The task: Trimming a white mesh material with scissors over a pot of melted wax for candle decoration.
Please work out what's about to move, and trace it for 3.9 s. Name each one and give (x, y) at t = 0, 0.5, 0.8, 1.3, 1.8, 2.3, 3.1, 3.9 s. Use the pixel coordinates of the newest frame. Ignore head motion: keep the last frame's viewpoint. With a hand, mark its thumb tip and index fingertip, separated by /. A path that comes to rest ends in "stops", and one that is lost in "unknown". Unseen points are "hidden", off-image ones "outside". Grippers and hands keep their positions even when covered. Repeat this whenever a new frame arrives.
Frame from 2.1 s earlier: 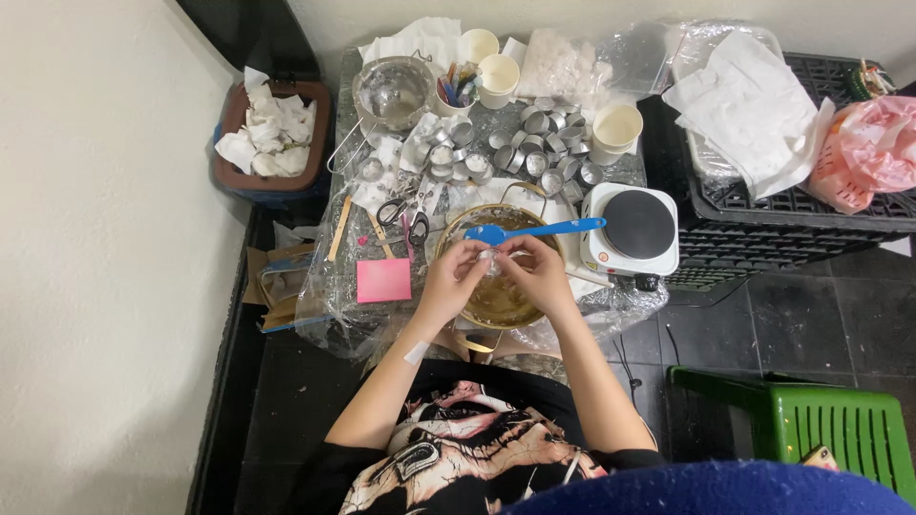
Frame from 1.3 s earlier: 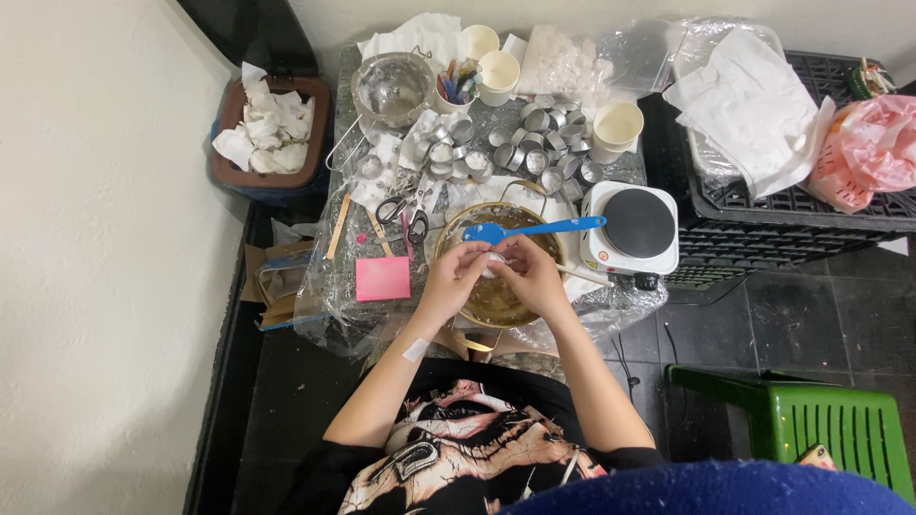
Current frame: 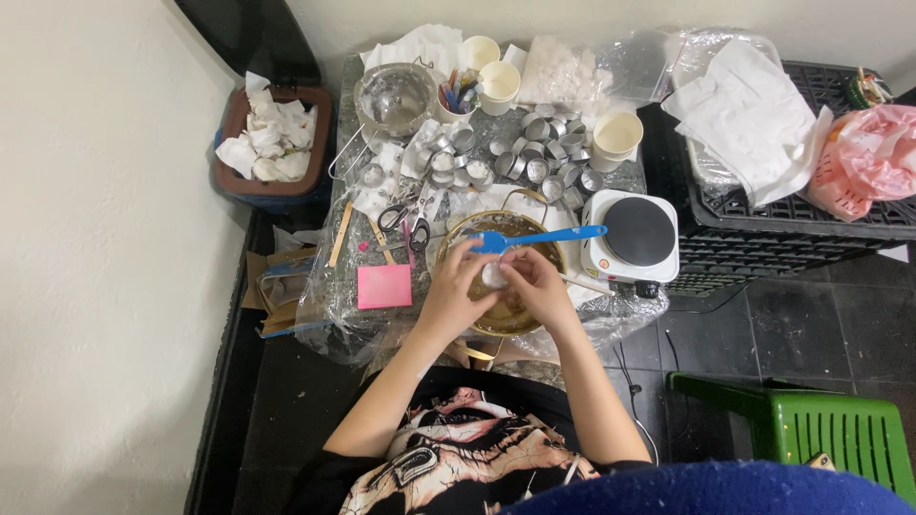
small metal tealight cup: (494, 275) (526, 273) (535, 265) hidden hidden hidden hidden hidden
pink silicone mold: (385, 286) (385, 286) (385, 286) (385, 286) (385, 289) (394, 290) (397, 263) (506, 265)
left hand: (498, 297)/(493, 260) (482, 290)/(482, 285) (489, 298)/(483, 285) (407, 283)/(413, 267) (392, 296)/(386, 260) (395, 293)/(389, 266) (405, 267)/(390, 249) (387, 283)/(381, 267)
right hand: (505, 269)/(505, 261) (535, 273)/(523, 257) (522, 279)/(526, 253) (478, 168)/(482, 138) (459, 203)/(457, 177) (500, 272)/(501, 254) (498, 272)/(493, 261) (527, 262)/(534, 239)

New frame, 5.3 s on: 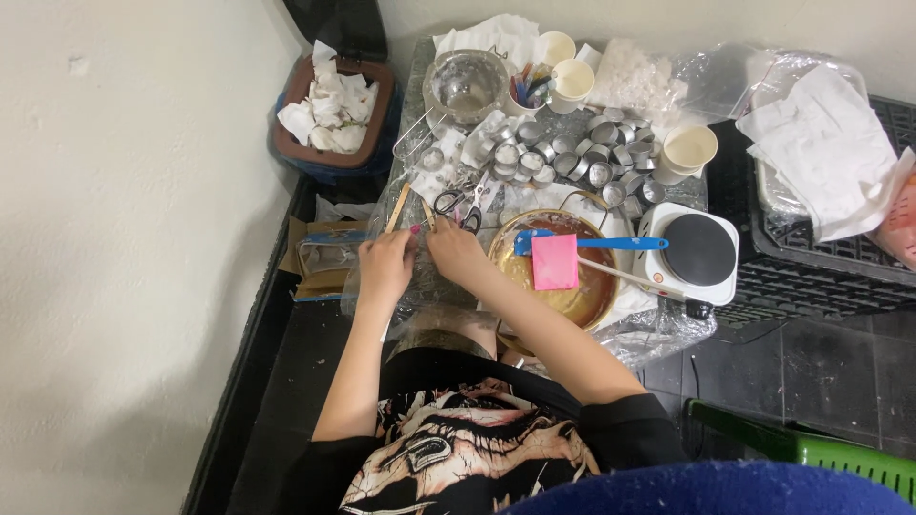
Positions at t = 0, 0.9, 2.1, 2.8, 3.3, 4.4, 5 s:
left hand: (410, 251)/(411, 246) (409, 250)/(408, 245) (419, 259)/(421, 258) (403, 230)/(402, 226) (480, 256)/(478, 251) (423, 251)/(418, 245) (419, 254)/(412, 246)
right hand: (436, 248)/(438, 243) (446, 247)/(448, 240) (447, 261)/(452, 260) (448, 264)/(440, 262) (491, 245)/(481, 240) (465, 243)/(459, 239) (430, 258)/(426, 245)

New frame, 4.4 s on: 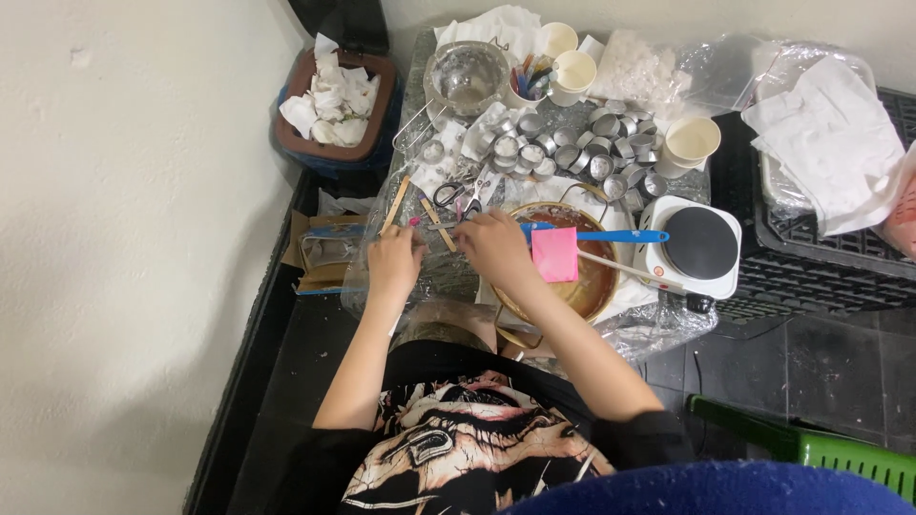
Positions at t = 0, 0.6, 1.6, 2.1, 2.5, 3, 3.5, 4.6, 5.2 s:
left hand: (423, 248)/(418, 242) (418, 251)/(411, 243) (402, 246)/(408, 239) (404, 247)/(406, 240) (403, 250)/(405, 240) (410, 249)/(407, 247) (481, 245)/(482, 241) (476, 243)/(477, 238) (548, 263)/(540, 229)
right hand: (464, 240)/(458, 235) (430, 255)/(426, 242) (418, 243)/(415, 234) (412, 243)/(416, 226) (418, 256)/(421, 240) (434, 248)/(431, 232) (577, 256)/(581, 240) (583, 265)/(584, 248) (588, 256)/(587, 245)

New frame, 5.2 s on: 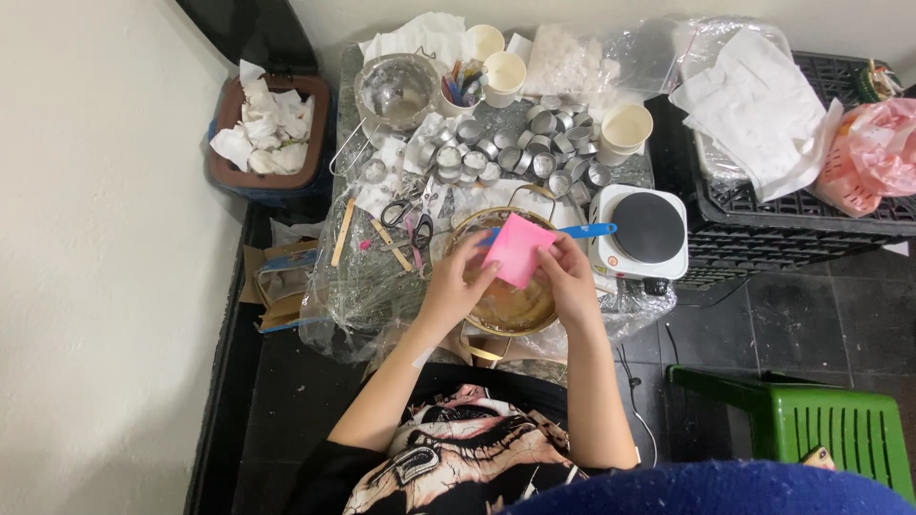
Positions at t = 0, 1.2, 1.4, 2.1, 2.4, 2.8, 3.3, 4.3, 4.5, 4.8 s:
pink silicone mold: (518, 250) (514, 252) (507, 249) (508, 253) (499, 254) (497, 254) (495, 257) (502, 256) (498, 263) (485, 261)
left hand: (498, 264)/(486, 231) (495, 273)/(498, 257) (491, 272)/(491, 259) (495, 272)/(505, 266) (499, 276)/(502, 270) (507, 279)/(508, 270) (507, 280)/(503, 273) (493, 274)/(496, 274) (478, 269)/(483, 269) (453, 258)/(463, 259)
right hand: (539, 249)/(537, 238) (532, 259)/(551, 231) (507, 279)/(517, 243) (502, 278)/(519, 256) (504, 282)/(509, 254) (515, 280)/(512, 262) (525, 268)/(523, 269) (535, 261)/(529, 258) (545, 257)/(536, 251) (561, 252)/(554, 247)

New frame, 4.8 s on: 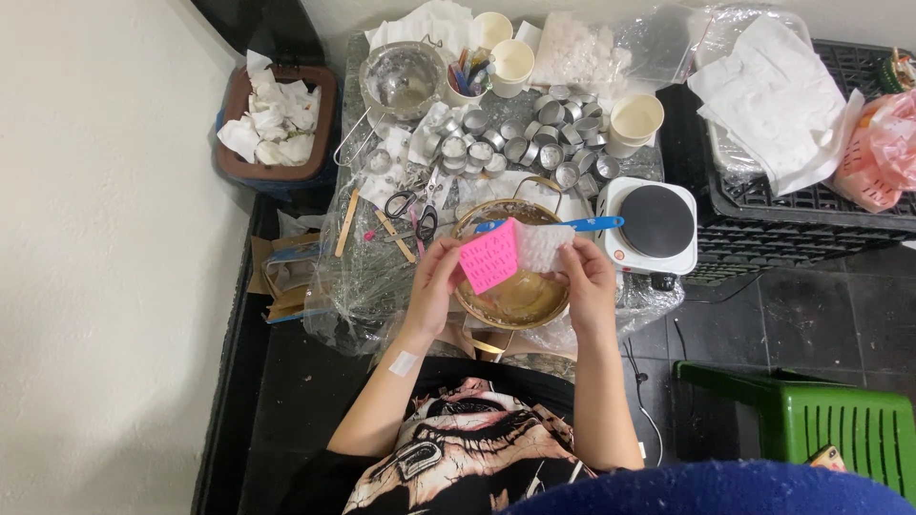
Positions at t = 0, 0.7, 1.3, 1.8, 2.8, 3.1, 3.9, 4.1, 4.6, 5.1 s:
pink silicone mold: (488, 256) (467, 250) (488, 284) (490, 292) stops
white mesh-textured sheet: (544, 249) (577, 241) (549, 250) (524, 254) (416, 241) (416, 240) (499, 238) (528, 242) (521, 251) (526, 260)
black-handled scissors: (418, 205) (418, 205) (418, 205) (418, 205) (418, 205) (455, 217) (565, 255) (575, 255) (540, 218) (534, 223)
left hand: (456, 252)/(466, 253) (425, 244)/(439, 245) (506, 273)/(488, 241) (497, 269)/(498, 257) (426, 255)/(403, 231) (418, 252)/(389, 226) (491, 240)/(489, 231) (525, 252)/(525, 231) (514, 257)/(522, 241) (521, 260)/(529, 248)
right hand: (567, 247)/(559, 242) (606, 244)/(596, 234) (569, 259)/(573, 240) (534, 270)/(545, 249) (492, 239)/(471, 209) (407, 221)/(398, 199) (572, 257)/(579, 248) (586, 272)/(597, 262) (570, 264)/(556, 242) (535, 276)/(533, 236)

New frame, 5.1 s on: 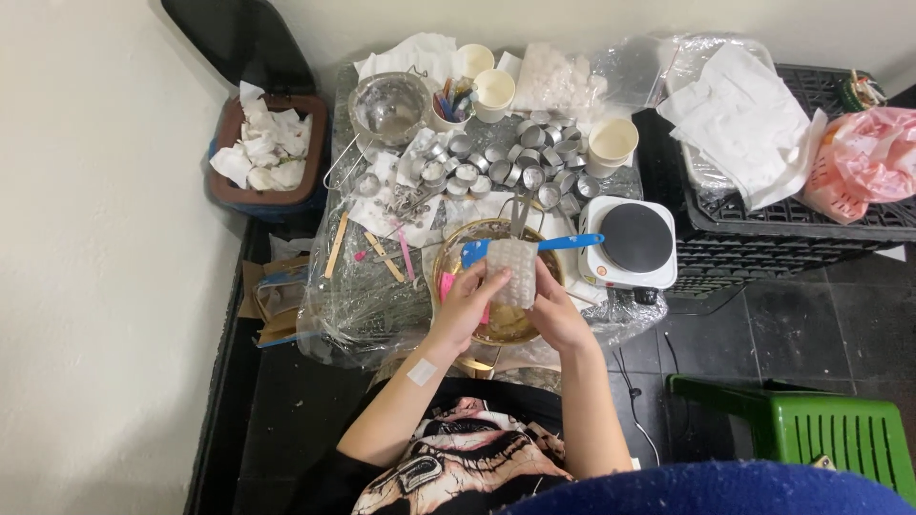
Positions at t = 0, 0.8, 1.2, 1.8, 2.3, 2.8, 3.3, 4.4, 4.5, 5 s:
white mesh-textured sheet: (511, 273) (491, 252) (492, 248) (483, 242) (485, 246) (490, 251) (502, 261) (490, 249) (490, 248) (492, 262)
black-handled scissors: (517, 237) (526, 316) (521, 322) (517, 327) (518, 330) (519, 330) (522, 331) (544, 345) stops
left hand: (506, 273)/(514, 262) (494, 266)/(494, 246) (496, 263)/(493, 239) (492, 261)/(482, 233) (495, 268)/(487, 243) (500, 270)/(490, 249) (509, 280)/(505, 256) (491, 267)/(493, 250) (487, 262)/(493, 246) (495, 270)/(495, 259)
right hand: (520, 289)/(518, 250) (513, 343)/(513, 313) (515, 355)/(503, 319) (503, 363)/(500, 335) (505, 359)/(506, 337) (505, 357)/(508, 336) (508, 351)/(514, 333) (537, 374)/(538, 347) stops

